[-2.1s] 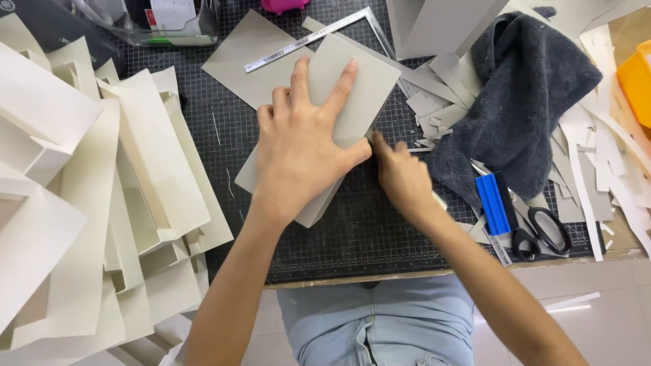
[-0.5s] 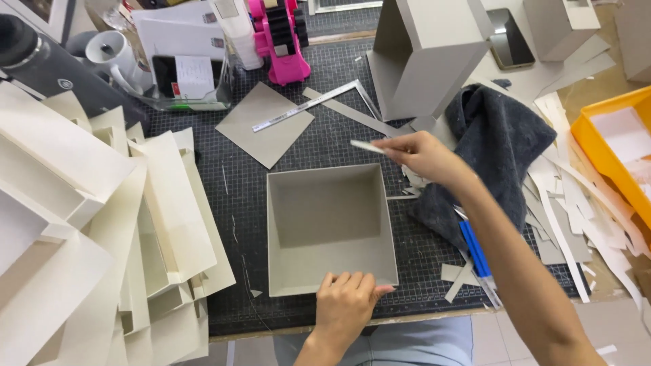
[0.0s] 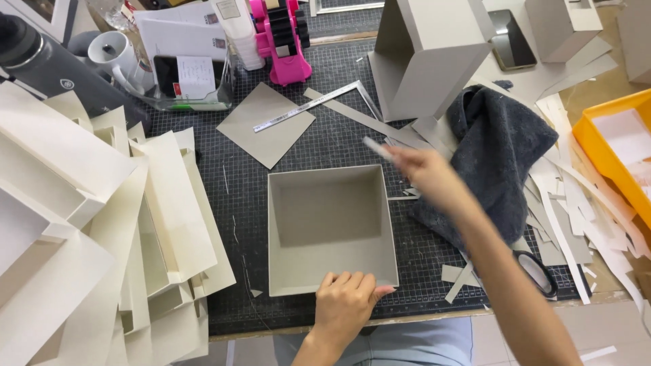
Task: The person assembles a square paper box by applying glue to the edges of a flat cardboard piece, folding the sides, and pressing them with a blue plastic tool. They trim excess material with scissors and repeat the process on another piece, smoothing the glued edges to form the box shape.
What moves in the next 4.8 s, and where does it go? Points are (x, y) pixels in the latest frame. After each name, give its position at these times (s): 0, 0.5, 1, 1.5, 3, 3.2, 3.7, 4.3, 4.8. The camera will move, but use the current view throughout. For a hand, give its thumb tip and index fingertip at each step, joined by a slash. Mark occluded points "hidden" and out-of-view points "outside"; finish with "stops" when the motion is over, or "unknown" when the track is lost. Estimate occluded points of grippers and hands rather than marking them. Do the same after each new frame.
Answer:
open grey cardboard box: (332, 230) (326, 227) (323, 228) (332, 225) (380, 258) (376, 233) (345, 200) stops
white bone folder: (392, 160) (431, 217) (411, 278) (412, 279) (471, 238) (473, 244) (478, 258) stops
left hand: (392, 289)/(364, 299) (387, 274)/(369, 289) (377, 272)/(370, 287) (371, 274)/(374, 286) (349, 331)/(349, 335) (364, 359)/(362, 360) outside/(338, 347) (274, 300)/(271, 288) (270, 297)/(271, 276)
right hand: (397, 160)/(382, 150) (430, 235)/(428, 200) (401, 284)/(421, 252) (411, 295)/(394, 270) (407, 360)/(494, 278) (447, 239)/(464, 181) (462, 166)/(448, 157) (420, 282)/(426, 242) (429, 210)/(421, 190)

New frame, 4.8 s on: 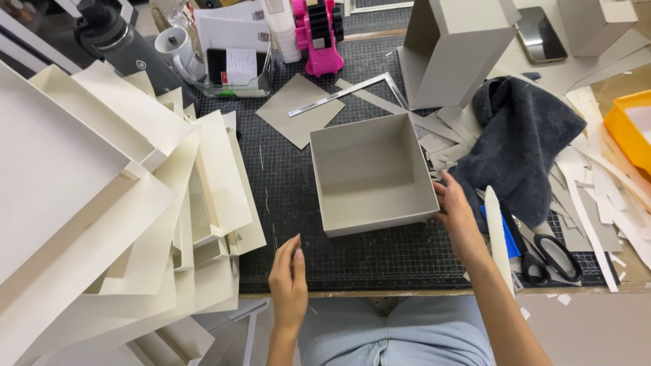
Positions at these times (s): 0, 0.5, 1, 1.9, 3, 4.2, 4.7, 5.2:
open grey cardboard box: (373, 174) (382, 150) (341, 203) (591, 87) (427, 60) stops
grey cardboard box with paper flaps: (458, 49) (458, 49) (458, 49) (464, 6) (357, 206) (357, 202) (378, 208) (365, 214)
left hand: (298, 253)/(300, 237) (305, 188)/(311, 177) (284, 155)/(300, 137) (469, 20)/outside (312, 232)/(327, 180) (345, 292)/(353, 289) (290, 285)/(283, 273) (358, 224)/(332, 201)
right hand: (450, 183)/(443, 171) (411, 214)/(460, 150) (395, 287)/(395, 243) (625, 125)/(638, 124) (385, 205)/(398, 152) (384, 250)/(379, 251) (416, 246)/(387, 239) (374, 217)/(367, 192)

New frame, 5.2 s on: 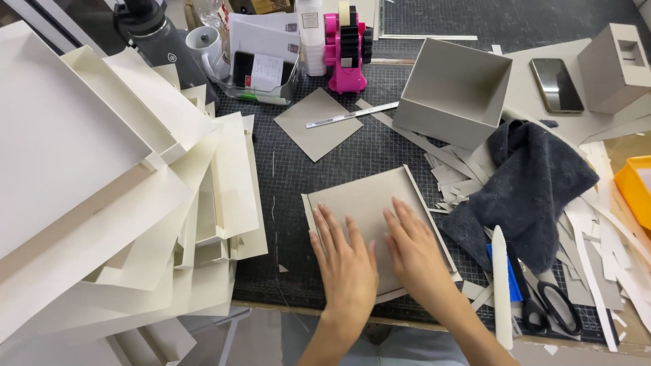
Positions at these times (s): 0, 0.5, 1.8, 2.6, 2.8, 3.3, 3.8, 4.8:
grey cardboard box with paper flaps: (378, 234) (374, 238) (376, 218) (387, 221) (382, 218) (378, 206) (381, 213) (385, 210)
wooden glue brush: hidden hidden outside outside outside outside outside (455, 313)
left hand: (371, 243)/(347, 216) (376, 248)/(343, 211) (398, 281)/(387, 237) (451, 254)/(487, 210) (446, 239)/(477, 200) (462, 203)/(463, 174) (481, 203)/(483, 172) (408, 288)/(395, 265)
right hand: (388, 238)/(384, 211) (388, 234)/(416, 187) outside outside outside outside outside (421, 292)/(422, 299)

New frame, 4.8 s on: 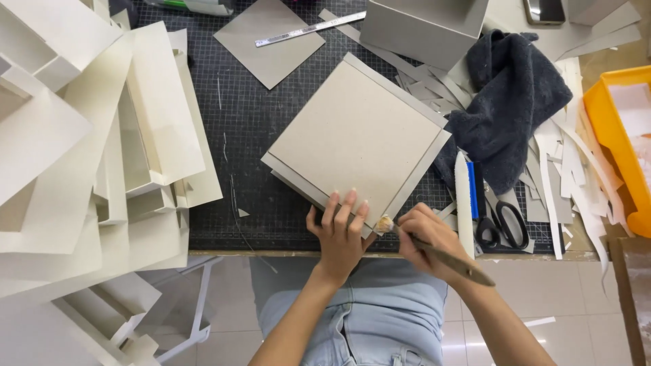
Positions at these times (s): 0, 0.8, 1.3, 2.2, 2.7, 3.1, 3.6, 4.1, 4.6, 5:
wooden glue brush: (435, 252) (504, 155) (517, 131) (430, 266) (449, 266) (496, 205) (448, 238) (529, 149) (522, 147) (502, 139)
right hand: (396, 230)/(397, 237) (466, 141)/(460, 147) (476, 128)/(475, 135) (395, 240)/(394, 242) (405, 237)/(403, 240) (444, 187)/(441, 195) (411, 218)/(409, 229) (482, 138)/(478, 148) (492, 133)/(488, 142) (478, 131)/(471, 140)

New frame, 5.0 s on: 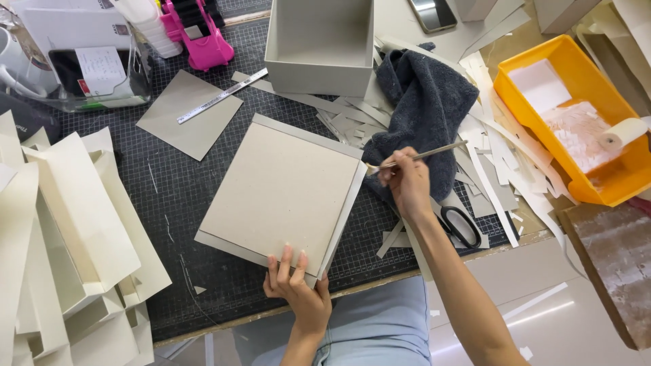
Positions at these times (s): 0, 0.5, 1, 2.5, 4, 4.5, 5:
grey cardboard box with paper flaps: (282, 199) (282, 197) (285, 195) (241, 223) (240, 218) stops
wooden glue brush: (417, 157) (413, 167) (378, 230) (599, 170) hidden hidden hidden
blue plastic squeegee: (398, 207) (398, 207) (398, 207) (413, 184) (302, 224) (306, 227) (255, 117)
left hand: (323, 276)/(305, 257) (326, 274)/(307, 257) (330, 277)/(311, 252) (259, 172)/(242, 156) (252, 134)/(252, 131) (253, 133)/(256, 134) (238, 141)/(222, 116)
right hand: (395, 153)/(391, 164) (384, 171)/(387, 188) (345, 247)/(350, 262) (419, 178)/(424, 172) (312, 228)/(295, 207) (316, 232)/(300, 211) (261, 120)/(253, 94)

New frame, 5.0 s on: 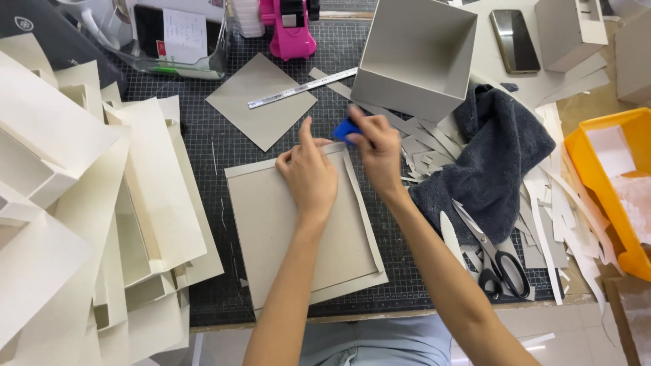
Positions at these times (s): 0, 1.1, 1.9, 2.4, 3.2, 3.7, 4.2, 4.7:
blue plastic squeegee: (347, 131) (351, 182) (361, 211) (365, 258) (364, 189) (350, 146) (371, 207) (394, 275)
left hand: (319, 149)/(311, 120) (328, 165)/(308, 113) (354, 153)/(326, 122) (358, 152)/(321, 118) (359, 155)/(346, 121) (326, 122)/(334, 111) (317, 118)/(336, 111) (329, 123)/(339, 111)
right hand: (349, 134)/(352, 108) (357, 191)/(351, 166) (367, 220)/(363, 195) (371, 262)/(367, 243) (367, 192)/(364, 177) (346, 144)/(343, 133) (336, 142)/(334, 152) (409, 272)/(400, 275)

